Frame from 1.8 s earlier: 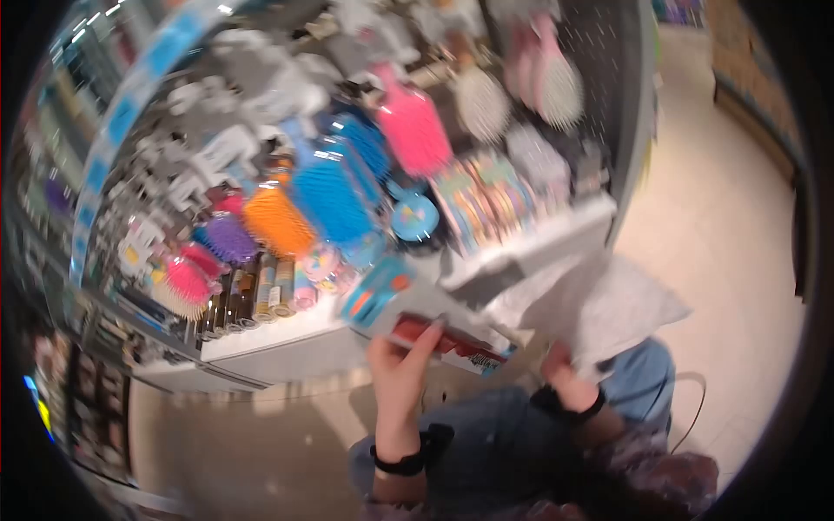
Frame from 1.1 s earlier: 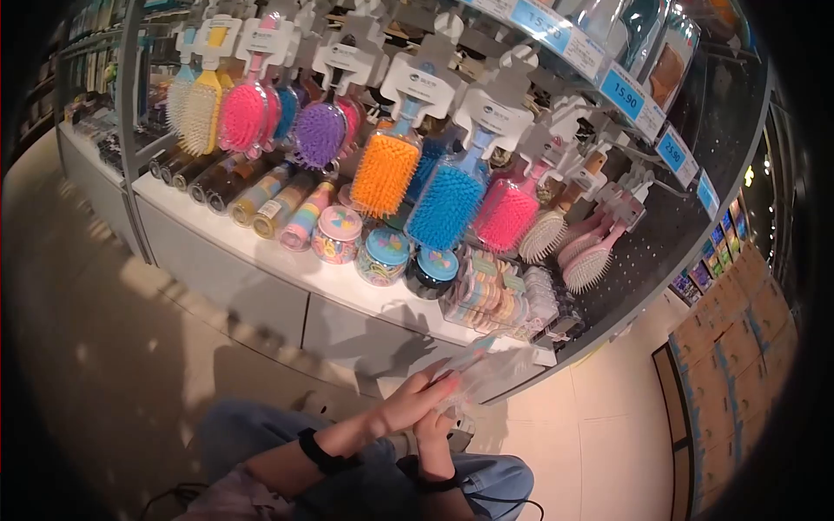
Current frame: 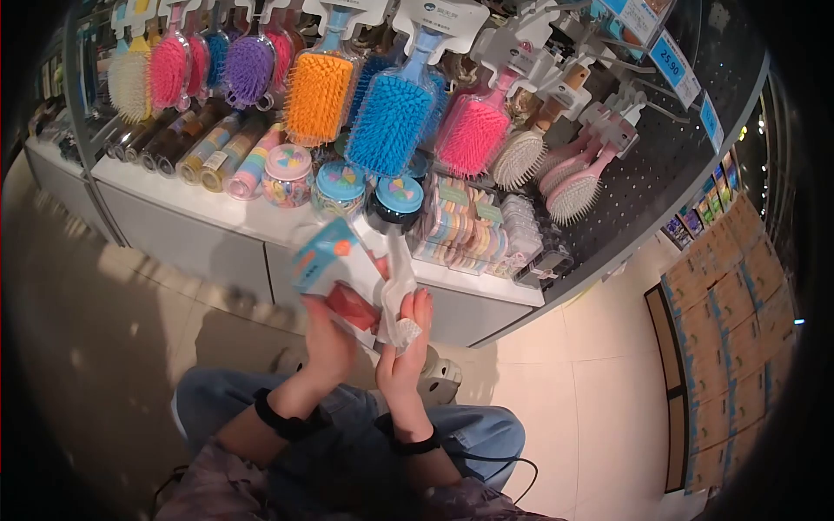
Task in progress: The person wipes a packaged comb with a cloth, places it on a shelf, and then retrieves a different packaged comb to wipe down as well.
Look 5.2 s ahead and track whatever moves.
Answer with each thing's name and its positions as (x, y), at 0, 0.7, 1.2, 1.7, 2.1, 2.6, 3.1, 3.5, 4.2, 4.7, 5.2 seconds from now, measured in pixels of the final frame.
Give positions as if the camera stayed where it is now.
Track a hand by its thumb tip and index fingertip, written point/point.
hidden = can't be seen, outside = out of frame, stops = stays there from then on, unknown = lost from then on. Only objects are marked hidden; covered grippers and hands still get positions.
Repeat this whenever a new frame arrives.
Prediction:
packaged red comb: (343, 283) (397, 296) (391, 330) (305, 305) (373, 291) (303, 327) (395, 302) (383, 345) (315, 329) (382, 304) (312, 352)
white cloth: (396, 287) (435, 278) (425, 308) (383, 305) (404, 282) (376, 303) (421, 280) (395, 275) (399, 279) (426, 315) (404, 307)
left hand: (307, 290)/(349, 254) (397, 331)/(404, 294) (398, 354)/(395, 300) (264, 335)/(313, 256) (354, 344)/(357, 285) (265, 380)/(317, 269) (391, 336)/(395, 299) (390, 367)/(370, 299) (293, 396)/(328, 287) (381, 331)/(395, 287) (272, 414)/(300, 286)
right hand: (394, 334)/(408, 296) (391, 339)/(406, 304) (377, 350)/(382, 323) (377, 344)/(371, 311) (368, 357)/(368, 329) (377, 340)/(373, 307) (387, 347)/(394, 318) (382, 346)/(381, 313) (377, 348)/(378, 314) (381, 356)/(384, 324) (378, 351)/(375, 322)

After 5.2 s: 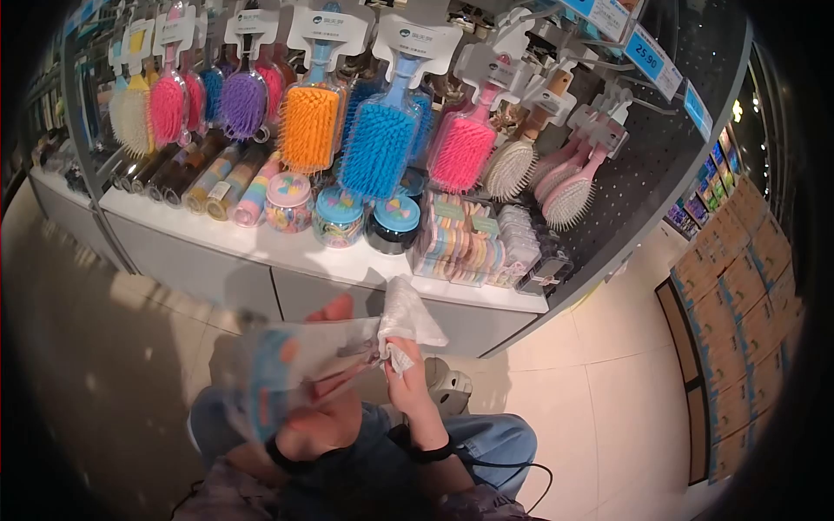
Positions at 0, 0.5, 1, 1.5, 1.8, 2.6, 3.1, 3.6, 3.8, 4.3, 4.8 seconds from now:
packaged red comb: (313, 365) (375, 372) (334, 310) (284, 314) (338, 297) (347, 355) (413, 360) (424, 347) (367, 331) (438, 347) (418, 319)
white cloth: (405, 322) (404, 331) (387, 328) (397, 319) (391, 336) (419, 346) (439, 365) (446, 307) (418, 308) (470, 329) (443, 323)
left hand: (277, 421)/(300, 306) (403, 383)/(379, 316) (312, 328)/(350, 297) (229, 344)/(262, 265) (304, 316)/(334, 274) (308, 393)/(365, 313) (414, 371)/(430, 331) (433, 376)/(422, 311) (348, 357)/(366, 298) (437, 377)/(439, 321) (416, 341)/(422, 306)
right hand: (383, 365)/(378, 337) (382, 361)/(380, 327) (368, 378)/(356, 345) (379, 361)/(376, 320) (360, 377)/(346, 343) (406, 347)/(399, 323) (427, 367)/(417, 342) (415, 372)/(434, 319) (380, 386)/(382, 334) (424, 383)/(442, 332) (401, 406)/(399, 360)

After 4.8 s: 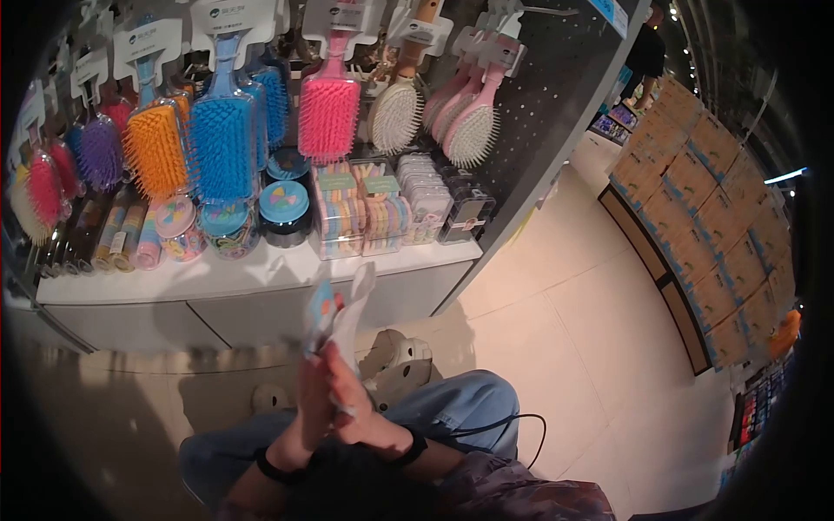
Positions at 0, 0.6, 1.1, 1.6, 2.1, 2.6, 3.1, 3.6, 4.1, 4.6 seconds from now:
packaged red comb: (319, 319) (317, 315) (365, 364) (340, 364) (242, 336) (232, 327) (285, 306) (326, 292) (415, 339) (405, 328)
white cloth: (352, 313) (349, 295) (309, 298) (372, 350) (336, 328) (320, 346) (344, 341) (361, 381) (438, 345) (422, 328)
left hand: (321, 346)/(323, 302) (326, 351)/(320, 304) (376, 396)/(353, 315) (352, 394)/(328, 320) (185, 359)/(222, 281) (158, 341)/(182, 282) (273, 322)/(223, 279) (351, 369)/(297, 294) (404, 394)/(405, 340) (387, 375)/(390, 331)
right hand: (340, 413)/(318, 367) (338, 379)/(340, 317) (350, 362)/(351, 314) (327, 396)/(316, 339) (335, 347)/(320, 331) (313, 348)/(304, 350) (320, 350)/(307, 346) (334, 375)/(323, 328) (447, 352)/(459, 308) (425, 338)/(437, 294)

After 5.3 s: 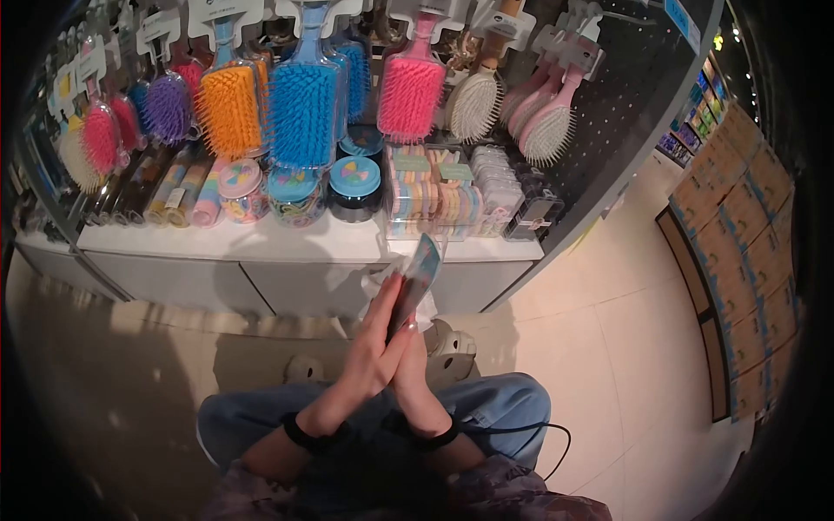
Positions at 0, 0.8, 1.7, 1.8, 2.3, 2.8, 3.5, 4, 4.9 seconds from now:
packaged red comb: (412, 293) (399, 331) (400, 324) (402, 323) (421, 305) (390, 290) (447, 336) (424, 351) (403, 353)
white cloth: (414, 310) (403, 310) (404, 303) (403, 303) (442, 297) (405, 304) (493, 328) (459, 313) (441, 335)
left hand: (402, 327)/(392, 279) (363, 470)/(359, 461) (372, 465)/(370, 460) (368, 459)/(367, 458) (367, 334)/(357, 294) (401, 327)/(383, 281) (420, 358)/(441, 322) (409, 379)/(434, 343) (390, 379)/(412, 335)
right hand: (408, 311)/(391, 292) (408, 299)/(402, 290) (411, 298)/(408, 288) (412, 299)/(409, 289) (425, 300)/(421, 289) (425, 323)/(423, 280) (525, 353)/(542, 307) (505, 322)/(497, 301) (511, 311)/(485, 314)

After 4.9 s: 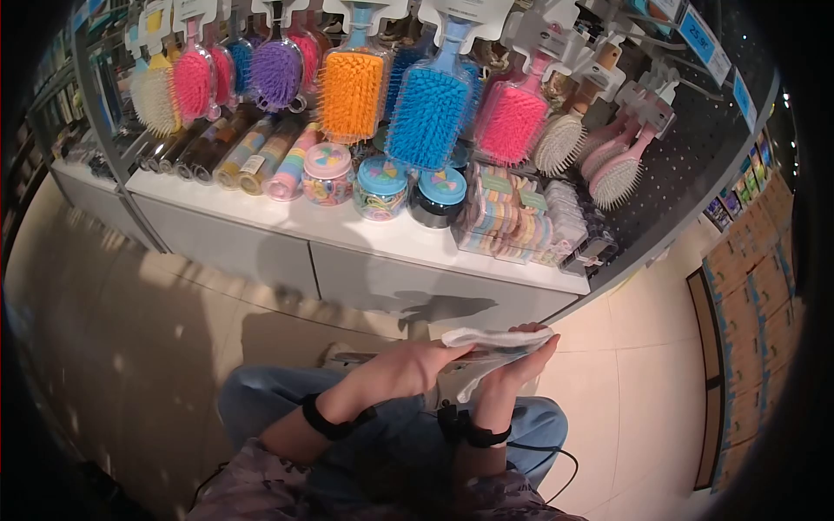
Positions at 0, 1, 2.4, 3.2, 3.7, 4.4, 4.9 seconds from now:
packaged red comb: (463, 357) (472, 346) (454, 351) (469, 354) (478, 355) (484, 338) (488, 334)
white cloth: (495, 346) (500, 328) (497, 345) (505, 335) (518, 346) (505, 324) (461, 292)
left hand: (445, 378)/(473, 342) (448, 372)/(476, 329) (438, 370)/(453, 344) (439, 374)/(469, 341) (447, 377)/(486, 344) (463, 361)/(494, 318) (487, 367)/(510, 324)
right hand: (561, 335)/(539, 333) (534, 325)/(514, 305) (562, 337)/(536, 350) (561, 341)/(547, 316) (568, 344)/(549, 321) (551, 332)/(538, 301) (520, 337)/(512, 295)

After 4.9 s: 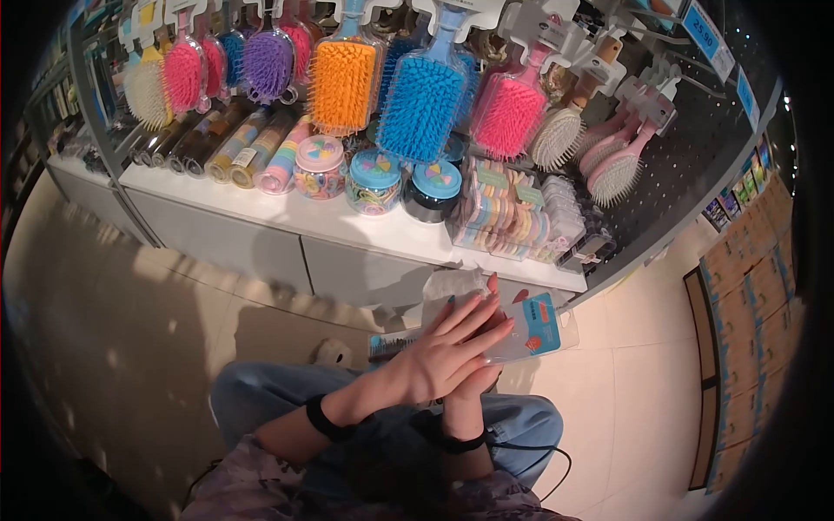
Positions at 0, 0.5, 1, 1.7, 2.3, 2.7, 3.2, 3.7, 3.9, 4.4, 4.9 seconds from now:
packaged red comb: (482, 332) (469, 338) (479, 338) (440, 379) (524, 308) (455, 234) (405, 229) (395, 222) (490, 255) (524, 334) (305, 248)
white cloth: (455, 289) (472, 288) (481, 299) (433, 295) (437, 311) (457, 347) (466, 321) (478, 335) (473, 342) (459, 332) (445, 322)
left hand: (481, 367)/(505, 323) (475, 367)/(443, 282) (472, 353)/(463, 271) (441, 363)/(452, 325) (469, 353)/(476, 324) (455, 330)/(467, 306) (443, 318)/(452, 297) (439, 310)/(445, 276) (441, 331)/(446, 299) (457, 350)/(462, 290) (419, 330)/(415, 291)
right hand: (515, 336)/(507, 293) (543, 339)/(533, 294) (525, 352)/(492, 304) (465, 311)/(438, 308) (470, 317)/(439, 312) (482, 312)/(452, 308) (478, 324)/(458, 307) (474, 341)/(477, 323) (451, 339)/(454, 326) (446, 316)/(446, 307) (452, 315)/(448, 317)

